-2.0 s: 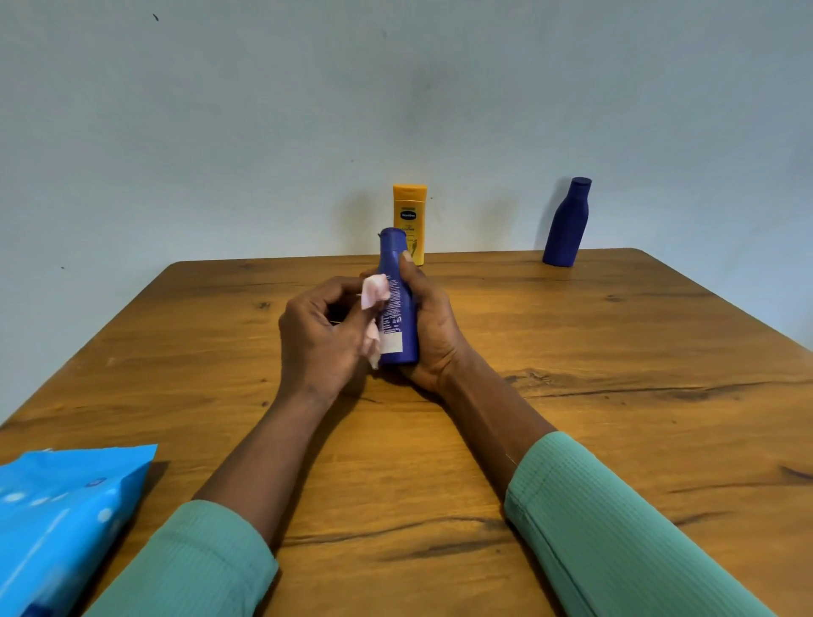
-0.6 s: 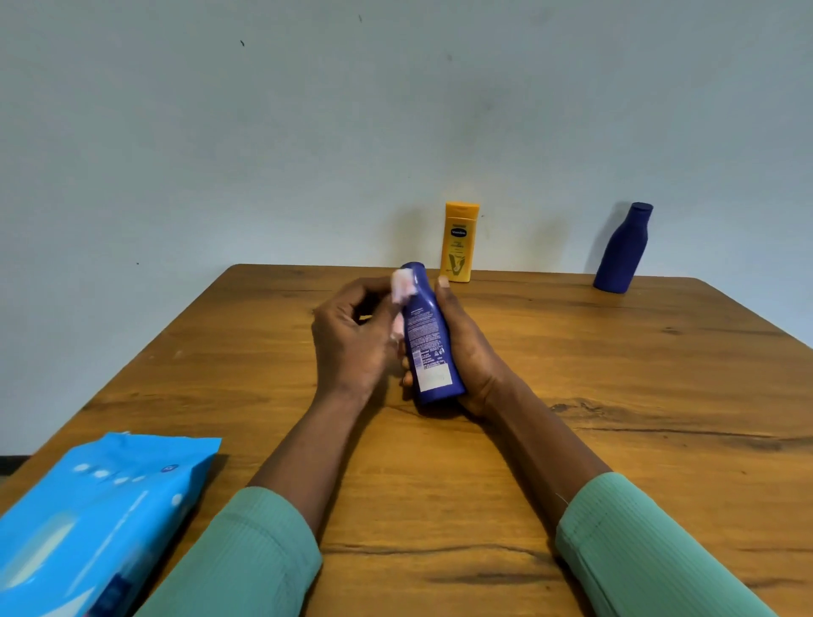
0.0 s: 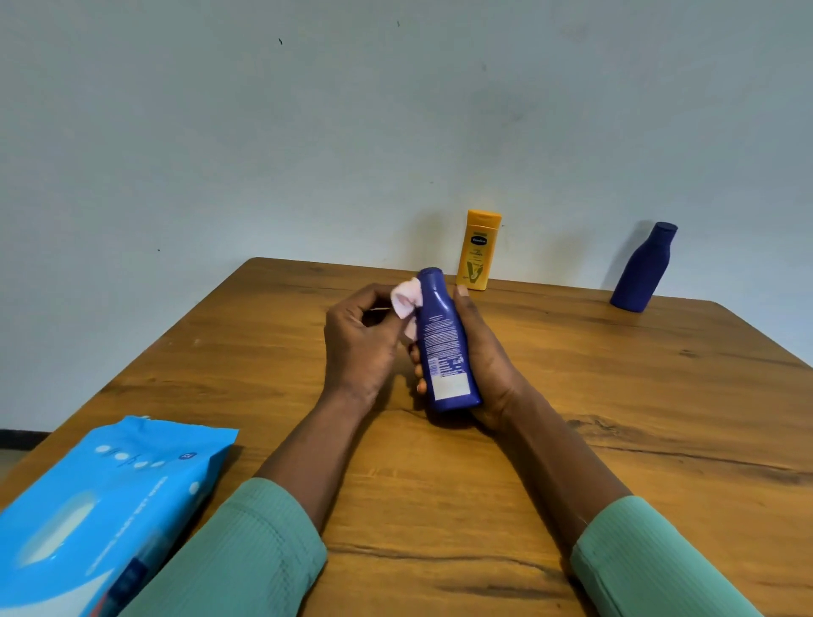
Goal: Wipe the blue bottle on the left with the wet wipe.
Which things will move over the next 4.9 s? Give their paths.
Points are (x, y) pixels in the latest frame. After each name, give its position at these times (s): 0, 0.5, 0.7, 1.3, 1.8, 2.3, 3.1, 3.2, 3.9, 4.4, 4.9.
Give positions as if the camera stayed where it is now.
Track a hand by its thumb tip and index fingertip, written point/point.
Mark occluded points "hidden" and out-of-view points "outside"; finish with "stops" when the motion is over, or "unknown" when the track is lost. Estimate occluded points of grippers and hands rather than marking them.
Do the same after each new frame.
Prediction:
blue Nivea lotion bottle: (443, 341) (420, 343) (439, 340) (413, 330) (419, 338) (421, 338) (429, 342) (425, 344) (418, 347) (387, 343) (417, 321)
pale pink wet wipe: (406, 300) (400, 291) (426, 306) (395, 295) (395, 302) (402, 311) (421, 292) (417, 290) (401, 289) (353, 301) (412, 312)
left hand: (408, 299)/(410, 293) (401, 280)/(390, 279) (428, 304)/(415, 305) (392, 286)/(379, 292) (395, 295)/(382, 303) (405, 300)/(387, 311) (406, 295)/(392, 285) (400, 293)/(387, 280) (403, 285)/(379, 268) (351, 284)/(331, 279) (417, 306)/(406, 298)
right hand: (455, 289)/(407, 328) (432, 291)/(395, 326) (452, 288)/(410, 327) (386, 334)/(418, 303) (390, 347)/(425, 302) (412, 358)/(427, 309) (383, 353)/(429, 308) (384, 356)/(414, 319) (373, 361)/(420, 300) (385, 367)/(394, 311) (391, 353)/(421, 315)

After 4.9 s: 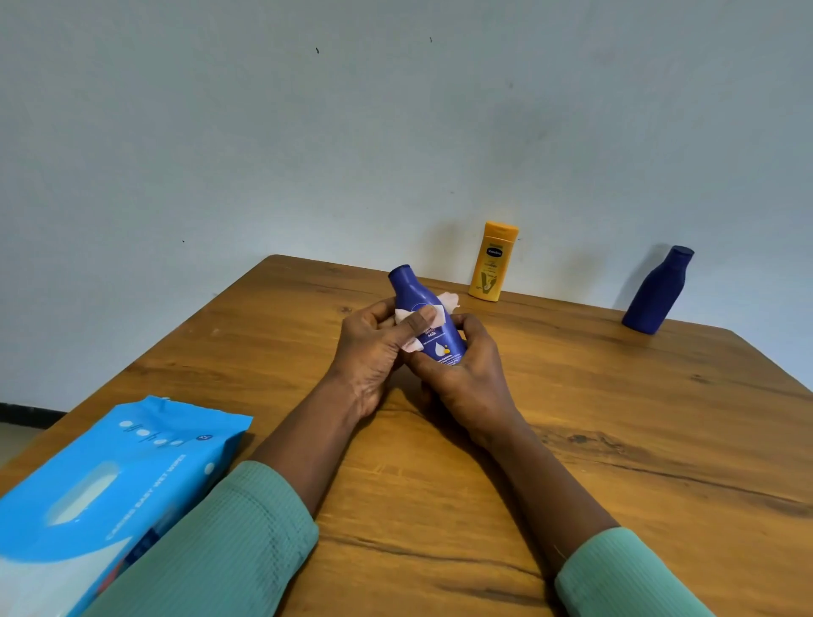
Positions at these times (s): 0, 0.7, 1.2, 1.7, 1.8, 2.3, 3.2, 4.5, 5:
blue Nivea lotion bottle: (431, 326) (430, 320) (416, 322) (420, 319) (421, 328) (417, 316) (400, 331) (404, 316) (409, 320)
pale pink wet wipe: (426, 317) (427, 315) (421, 318) (425, 315) (426, 313) (423, 313) (394, 295) (422, 324) (411, 314)
left hand: (432, 311)/(421, 303) (427, 305)/(417, 304) (441, 317)/(417, 298) (438, 303)/(421, 308) (430, 295)/(417, 311) (446, 309)/(421, 302) (393, 283)/(394, 294) (415, 284)/(422, 303) (445, 326)/(436, 314)
right hand: (403, 355)/(435, 320) (399, 356)/(433, 315) (393, 376)/(404, 343) (400, 373)/(408, 349) (394, 377)/(406, 344) (394, 373)/(465, 282) (383, 370)/(413, 308) (390, 330)/(429, 293) (437, 312)/(433, 301)

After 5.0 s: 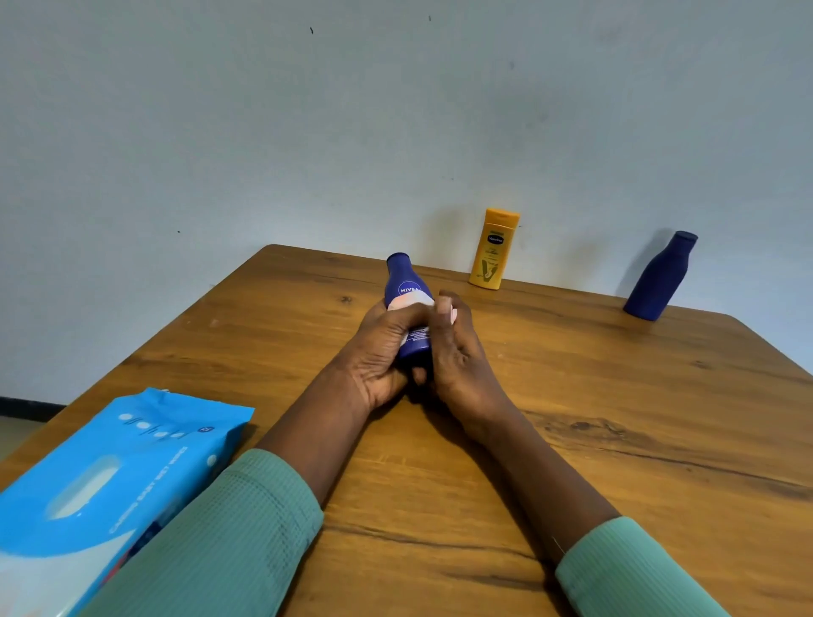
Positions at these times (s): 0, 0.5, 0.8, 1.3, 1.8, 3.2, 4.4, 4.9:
blue Nivea lotion bottle: (410, 309) (454, 338) (470, 329) (468, 324) (512, 304) (496, 312) (449, 325) (449, 297)
pale pink wet wipe: (413, 303) (457, 361) (462, 357) (455, 343) (437, 328) (472, 346) (453, 297) (437, 314)
left hand: (447, 314)/(438, 302) (480, 372)/(462, 299) (481, 380)/(466, 283) (495, 362)/(462, 289) (412, 278)/(455, 288) (481, 311)/(485, 298) (449, 277)/(443, 275) (440, 295)/(442, 283)
right hand: (440, 300)/(434, 290) (461, 305)/(443, 331) (482, 296)/(461, 317) (492, 290)/(481, 310) (547, 298)/(507, 309) (515, 298)/(473, 319) (432, 329)/(448, 309) (444, 331)/(458, 294)

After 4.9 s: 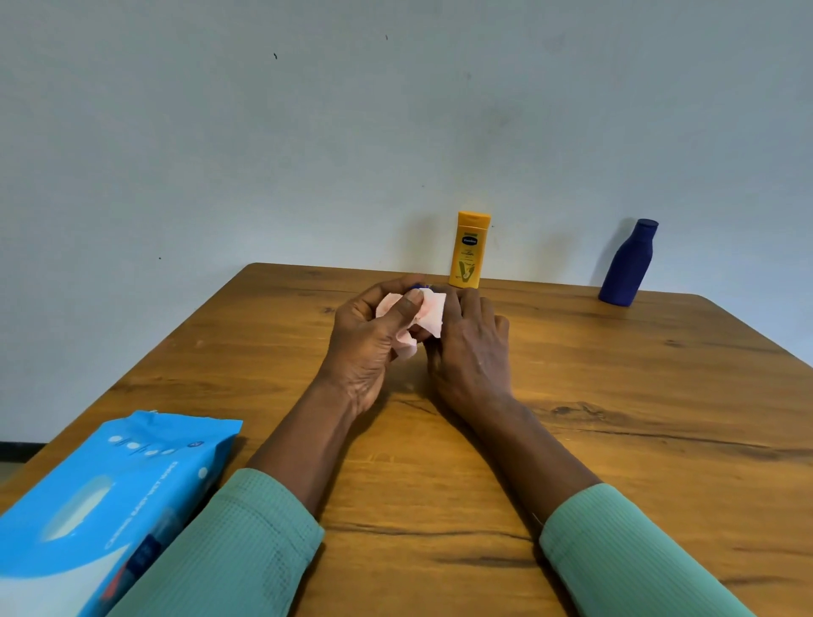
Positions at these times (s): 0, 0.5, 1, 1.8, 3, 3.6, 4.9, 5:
blue Nivea lotion bottle: (426, 299) (418, 301) (459, 349) (466, 337) (429, 314) (399, 345) (426, 334) (427, 332)
pale pink wet wipe: (414, 315) (407, 327) (401, 320) (393, 331) (398, 312) (382, 309) (412, 318) (411, 316)
left hand: (415, 297)/(416, 286) (410, 313)/(413, 293) (393, 297)/(394, 304) (395, 303)/(396, 312) (407, 298)/(411, 285) (393, 307)/(394, 303) (398, 322)/(400, 307) (394, 314)/(396, 301)
right hand: (424, 332)/(435, 295) (428, 332)/(436, 295) (413, 346)/(418, 303) (433, 364)/(427, 319) (422, 332)/(438, 295) (391, 360)/(408, 319) (409, 331)/(428, 314) (410, 328)/(426, 311)

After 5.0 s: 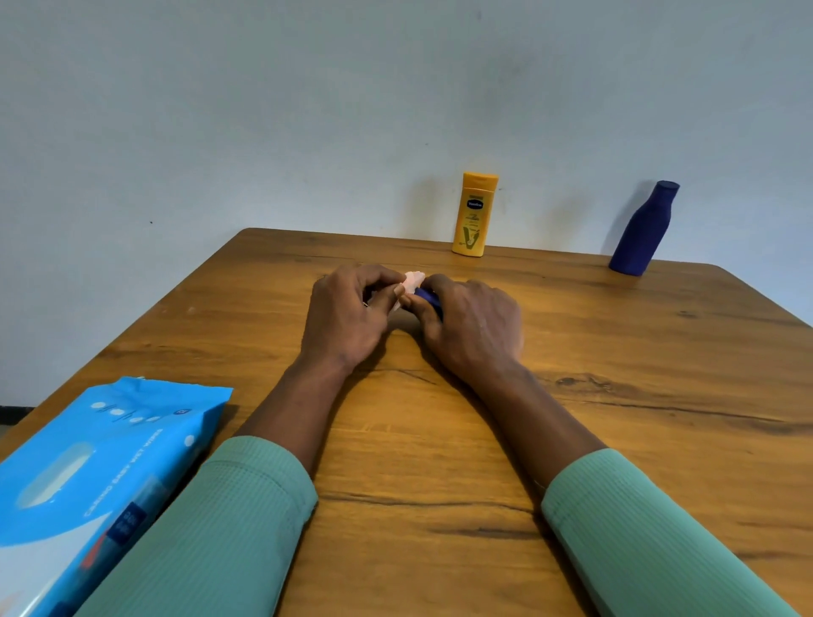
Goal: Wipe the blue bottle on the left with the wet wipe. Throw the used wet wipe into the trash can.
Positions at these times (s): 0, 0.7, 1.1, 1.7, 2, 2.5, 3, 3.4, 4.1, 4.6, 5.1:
blue Nivea lotion bottle: (427, 299) (431, 304) (427, 310) (446, 281) (390, 202) (334, 201) (323, 202) stops
pale pink wet wipe: (412, 282) (405, 267) (386, 273) (361, 295) (376, 303) (377, 300) (379, 299) (377, 297) (330, 434) (334, 518) (172, 249)
left hand: (393, 280)/(395, 267) (406, 263)/(394, 252) (388, 269)/(380, 257) (344, 275)/(334, 275) (361, 286)/(346, 287) (360, 288)/(348, 288) (364, 291)/(345, 280) (360, 281)/(347, 278) (283, 394)/(284, 389) (306, 466)/(302, 450) (148, 242)/(153, 227)
right hand: (409, 295)/(427, 277) (448, 249)/(424, 290) (441, 258)/(419, 297) (458, 265)/(451, 262) (390, 207)/(398, 188) (339, 205)/(350, 190) (327, 213)/(337, 196) (371, 222)/(387, 199) (367, 529)/(403, 445) (344, 530)/(372, 448) (272, 413)/(315, 385)

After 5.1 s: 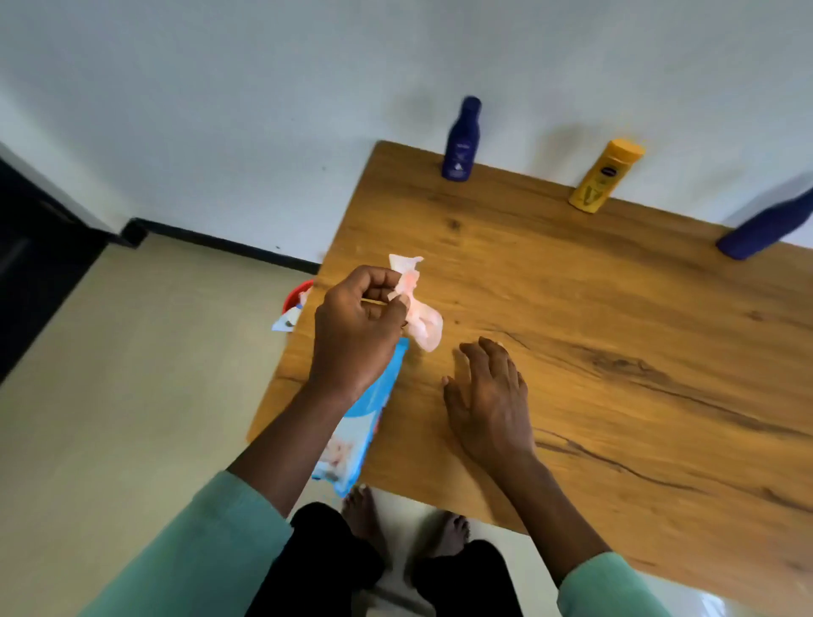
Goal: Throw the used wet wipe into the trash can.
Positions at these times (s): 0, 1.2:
pale pink wet wipe: (415, 307) (313, 296)
left hand: (401, 298)/(400, 284) (293, 298)/(296, 290)
right hand: (449, 383)/(462, 353) (301, 344)/(323, 322)

